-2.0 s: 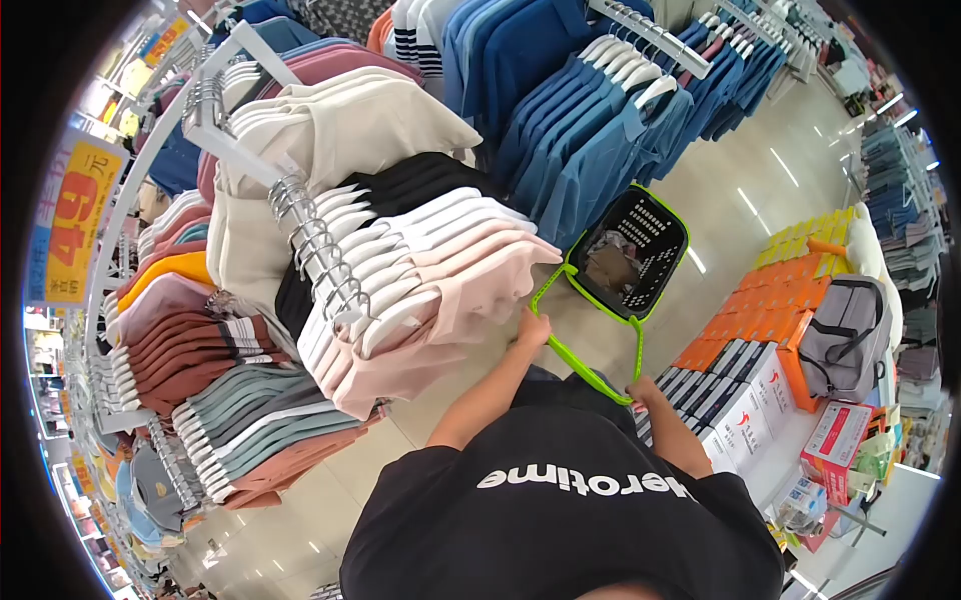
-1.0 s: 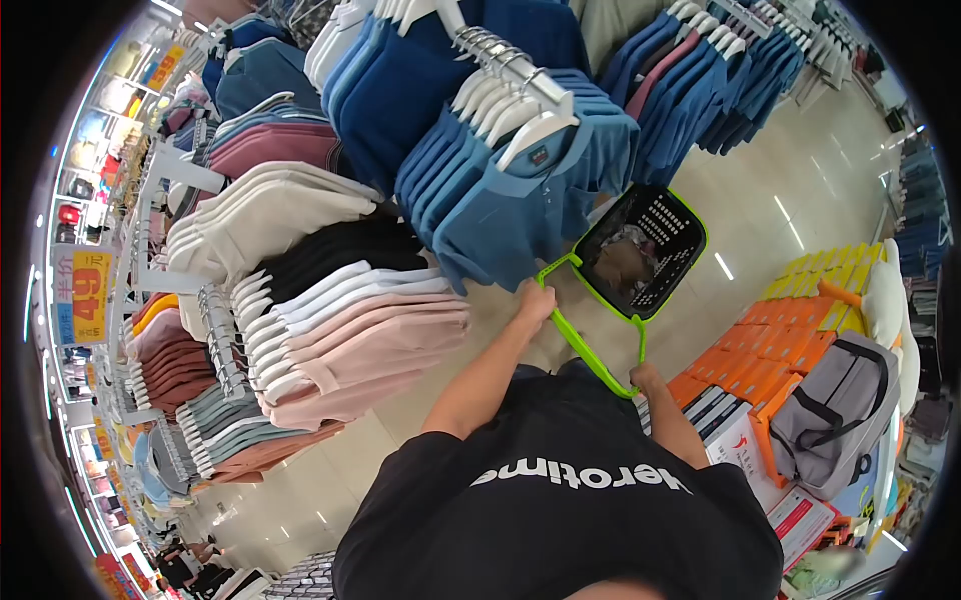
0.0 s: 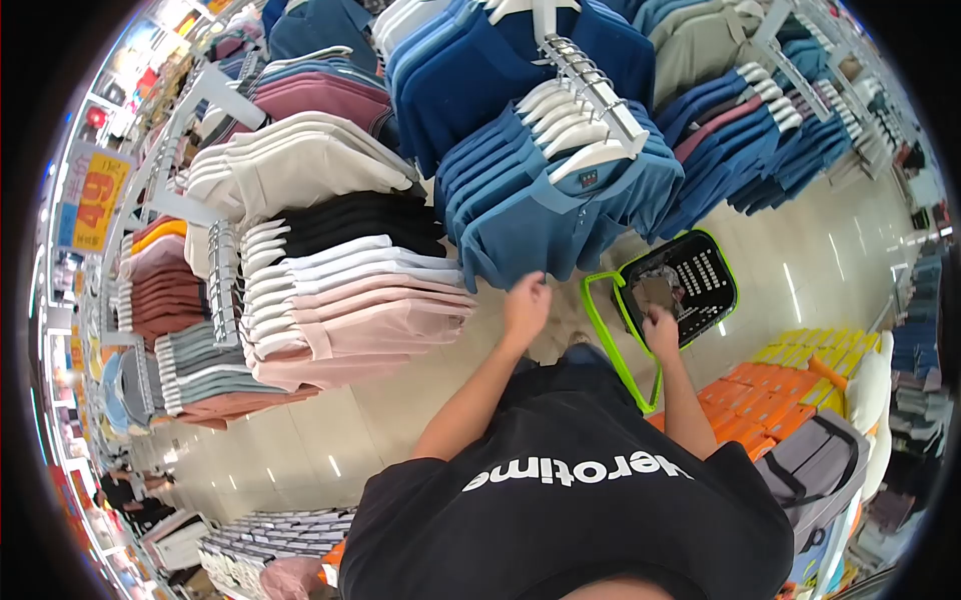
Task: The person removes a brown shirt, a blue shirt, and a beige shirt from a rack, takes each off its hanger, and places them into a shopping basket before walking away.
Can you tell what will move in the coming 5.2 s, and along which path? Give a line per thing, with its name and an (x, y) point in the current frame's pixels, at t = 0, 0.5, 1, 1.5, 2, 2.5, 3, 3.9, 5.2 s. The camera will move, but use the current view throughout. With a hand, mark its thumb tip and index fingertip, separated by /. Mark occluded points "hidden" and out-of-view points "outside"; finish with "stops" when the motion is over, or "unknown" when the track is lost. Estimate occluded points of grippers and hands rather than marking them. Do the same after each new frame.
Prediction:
blue polo shirt: (568, 217) (571, 221) (608, 251) (535, 280) (523, 283) (502, 267) (396, 261) (421, 263) (460, 251)
thin white hanger: (590, 154) (589, 158) (602, 224) (460, 203) (438, 210) (384, 202) (216, 270) (274, 258) (342, 226)
left hand: (546, 289)/(538, 272) (502, 241)/(493, 239) (557, 280)/(539, 280) (430, 309)/(423, 305) (422, 300)/(421, 305) (386, 294)/(391, 294) (263, 343)/(267, 334) (318, 329)/(320, 324) (365, 303)/(362, 301)
right hand: (648, 320)/(651, 308) (652, 167)/(654, 150) (668, 220)/(670, 204) (587, 315)/(559, 259) (558, 312)/(538, 270) (589, 308)/(556, 268) (583, 332)/(586, 317) (561, 304)/(557, 318) (557, 223)/(549, 236)

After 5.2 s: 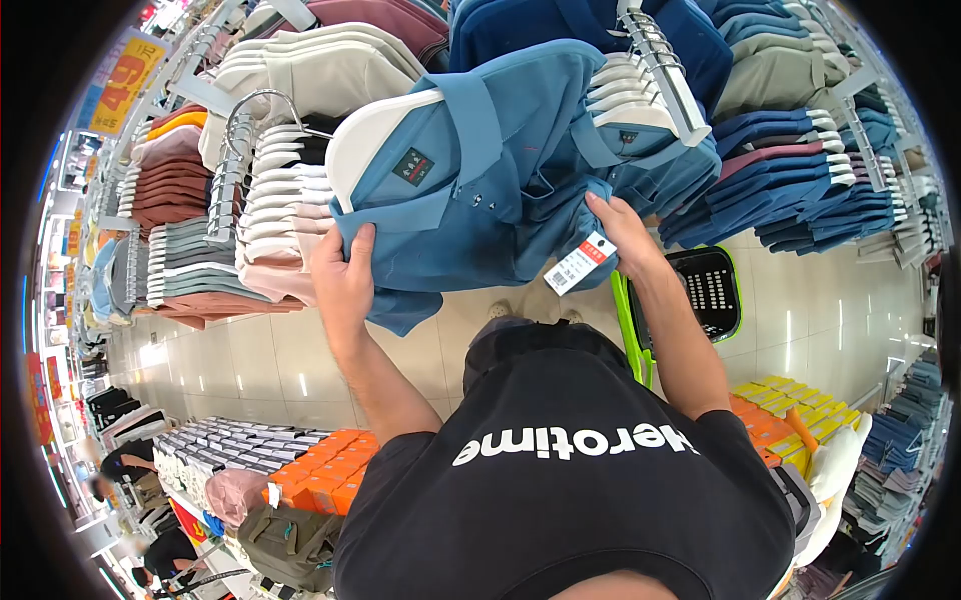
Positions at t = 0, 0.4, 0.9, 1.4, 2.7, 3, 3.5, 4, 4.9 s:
blue polo shirt: (480, 195) (486, 196) (497, 238) (527, 269) (545, 239) (577, 242) (582, 243) (559, 218) (530, 243)
thin white hanger: (365, 135) (372, 133) (456, 195) (567, 239) (489, 228) (500, 216) (506, 213) hidden hidden
left hand: (368, 221)/(366, 219) (374, 221)/(373, 218) (396, 263)/(391, 261) (518, 253)/(512, 247) (628, 279)/(633, 269) (464, 219)/(445, 208) (506, 245)/(503, 230) (419, 176)/(432, 178) (424, 153)/(441, 149)
right hand: (588, 193)/(577, 204) (593, 185)/(575, 198) (652, 193)/(648, 184) (573, 251)/(579, 246) (594, 252)/(597, 220) (614, 251)/(620, 216) (645, 238)/(653, 210) (651, 226)/(652, 194) (600, 267)/(599, 258)

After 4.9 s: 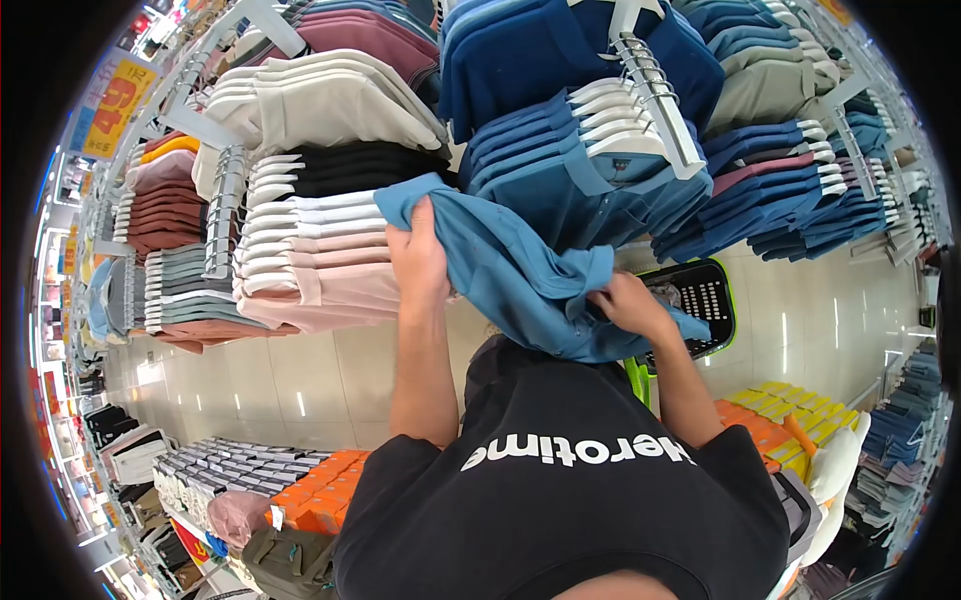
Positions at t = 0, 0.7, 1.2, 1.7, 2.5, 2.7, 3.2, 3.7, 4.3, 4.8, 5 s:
blue polo shirt: (526, 277) (567, 253) (563, 282) (590, 270) (626, 277) (636, 282) (644, 283) (694, 287) (739, 288) (730, 305) (702, 284)
thin white hanger: hidden (588, 261) hidden hidden (493, 264) (496, 269) (546, 257) (583, 268) (631, 204) (614, 180) (632, 171)
left hand: (419, 194)/(436, 189) (544, 249)/(538, 238) (648, 308)/(653, 289) (534, 246)/(528, 223) (606, 275)/(597, 250) (575, 257)/(563, 247) (659, 305)/(663, 280) (596, 271)/(584, 262) (607, 208)/(588, 208) (591, 192)/(577, 183) (597, 219)/(601, 203)
right hand: (595, 296)/(594, 286) (596, 270)/(593, 251) (590, 292)/(590, 263) (637, 271)/(629, 228) (600, 284)/(625, 233) (616, 286)/(639, 239) (646, 269)/(648, 241) (692, 247)/(697, 224) (751, 260)/(761, 242) (751, 279)/(752, 269) (687, 295)/(691, 265)

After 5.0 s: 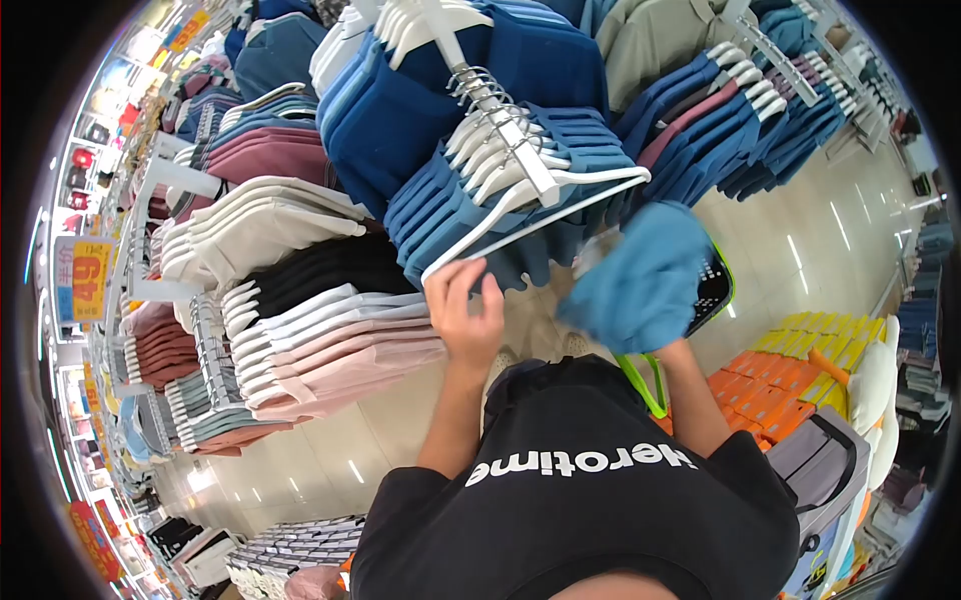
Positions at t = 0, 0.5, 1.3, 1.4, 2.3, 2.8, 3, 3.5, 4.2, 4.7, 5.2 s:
black shopping basket with green handle: (697, 292) (697, 292) (697, 292) (697, 292) (697, 292) (697, 292) (697, 292) (697, 292) (697, 292) (741, 282) (757, 299)
blue polo shirt: (643, 280) (598, 310) (664, 295) (682, 305) (742, 361) (788, 341) (789, 337) (744, 331) (697, 300) stops
left hand: (489, 274)/(482, 261) (578, 312)/(575, 286) (629, 289)/(620, 266) (641, 301)/(633, 275) (808, 278)/(805, 283) (775, 386)/(804, 352) (735, 363)/(756, 324) (759, 331)/(763, 309) (669, 298)/(666, 288) (594, 299)/(592, 300) (634, 291)/(630, 297)
right hand: (628, 298)/(626, 265) (627, 304)/(611, 276) (769, 273)/(762, 275) (791, 282)/(787, 281) (839, 408)/(830, 403) (836, 371)/(837, 353) (854, 395)/(858, 377) (761, 386)/(761, 382) (715, 321)/(721, 314) (666, 383)/(678, 377) (660, 408)/(661, 405)

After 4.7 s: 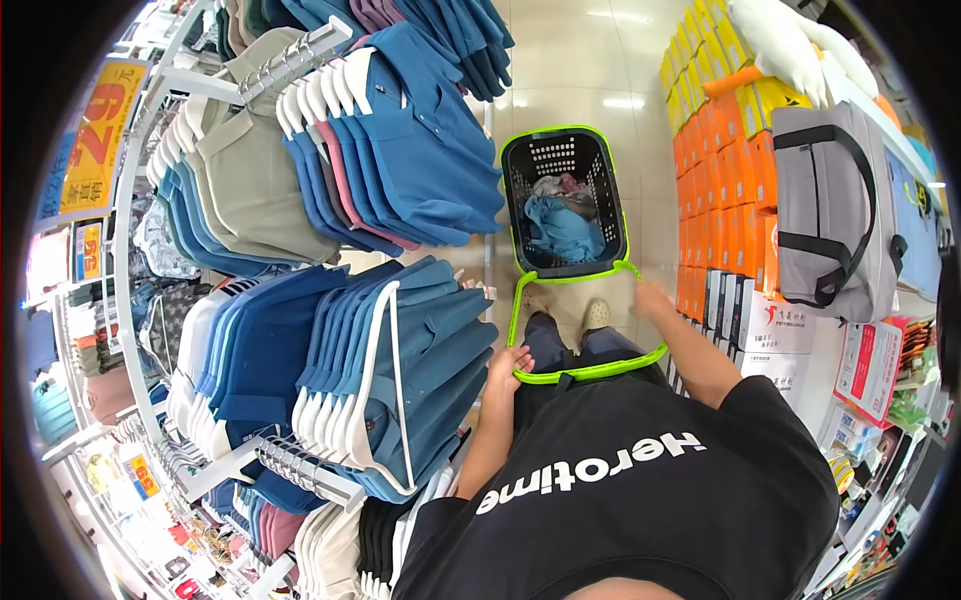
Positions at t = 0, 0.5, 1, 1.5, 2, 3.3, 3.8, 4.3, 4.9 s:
black shopping basket with green handle: (563, 202) (601, 185) (632, 102) (580, 1) outside outside outside outside outside
left hand: (512, 343)/(514, 341) (524, 303)/(528, 310) (523, 249)/(531, 253) (529, 156)/(534, 170) (512, 68)/(516, 82) outside outside outside outside
right hand: (637, 306)/(640, 285) (662, 312)/(660, 306) (673, 257)/(671, 253) (667, 174)/(666, 173) (640, 85)/(644, 89) outside outside outside outside

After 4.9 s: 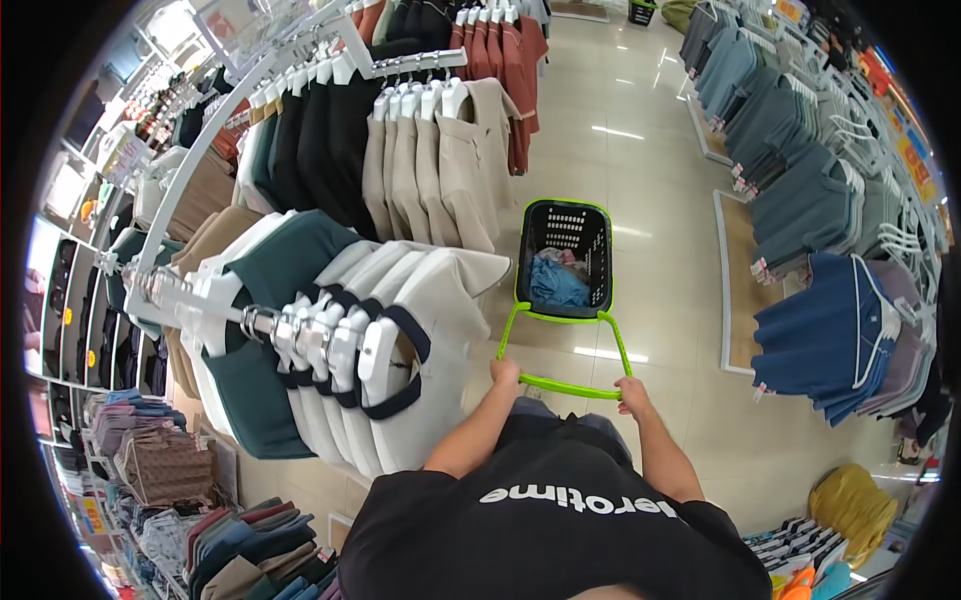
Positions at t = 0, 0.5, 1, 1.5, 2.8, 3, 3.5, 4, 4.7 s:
black shopping basket with green handle: (565, 259) (570, 198) (586, 138) (566, 116) (563, 62) stops
beige polo shirt: (480, 162) (480, 162) (480, 162) (480, 162) (480, 162) (475, 155) (489, 137) (510, 161) (491, 167)
wide white hanger: (453, 99) (453, 99) (453, 99) (453, 99) (453, 99) (452, 99) (469, 77) (486, 111) (492, 108)
left hand: (503, 358)/(502, 359) (523, 297)/(522, 295) (551, 228)/(551, 232) (567, 185)/(570, 193) (464, 117)/(449, 115) (463, 152)/(442, 155) (487, 125)/(471, 128) (513, 129)/(493, 127) (522, 119)/(505, 118)
right hand: (623, 384)/(614, 386) (631, 318)/(628, 314) (603, 224)/(601, 224) (587, 182)/(589, 185) (516, 89)/(508, 83) (495, 74)/(481, 60) (505, 60)/(494, 55) (539, 97)/(523, 104) (530, 110)/(503, 114)

